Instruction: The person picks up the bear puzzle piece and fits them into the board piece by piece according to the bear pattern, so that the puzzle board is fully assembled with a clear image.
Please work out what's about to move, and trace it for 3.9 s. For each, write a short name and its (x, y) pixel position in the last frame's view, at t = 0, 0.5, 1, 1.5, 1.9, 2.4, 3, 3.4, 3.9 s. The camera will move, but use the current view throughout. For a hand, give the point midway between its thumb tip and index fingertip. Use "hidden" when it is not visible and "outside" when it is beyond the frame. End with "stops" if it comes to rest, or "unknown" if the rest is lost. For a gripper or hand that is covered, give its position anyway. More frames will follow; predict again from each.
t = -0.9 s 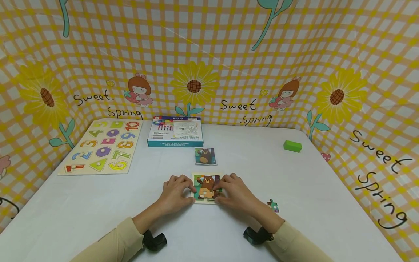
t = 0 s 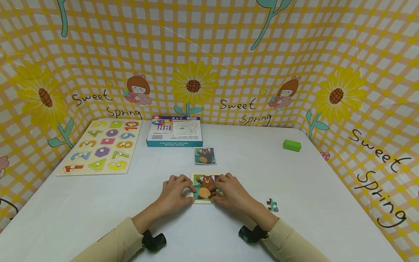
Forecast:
left hand: (206, 195) (212, 195) stops
right hand: (222, 195) (222, 195) (222, 195) (222, 194) (222, 194) (226, 193) (260, 194) (277, 201) (285, 206)

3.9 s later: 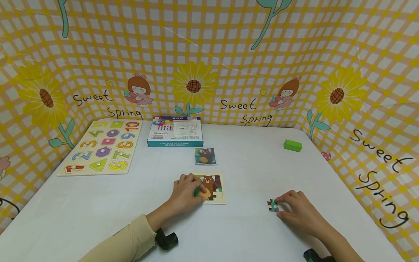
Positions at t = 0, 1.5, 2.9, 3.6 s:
green and teal corner puzzle piece: (273, 205) (247, 198) (221, 195) (220, 195)
left hand: (216, 195) (215, 195) (215, 194) (224, 194)
right hand: (286, 206) (261, 199) (232, 195) (232, 195)

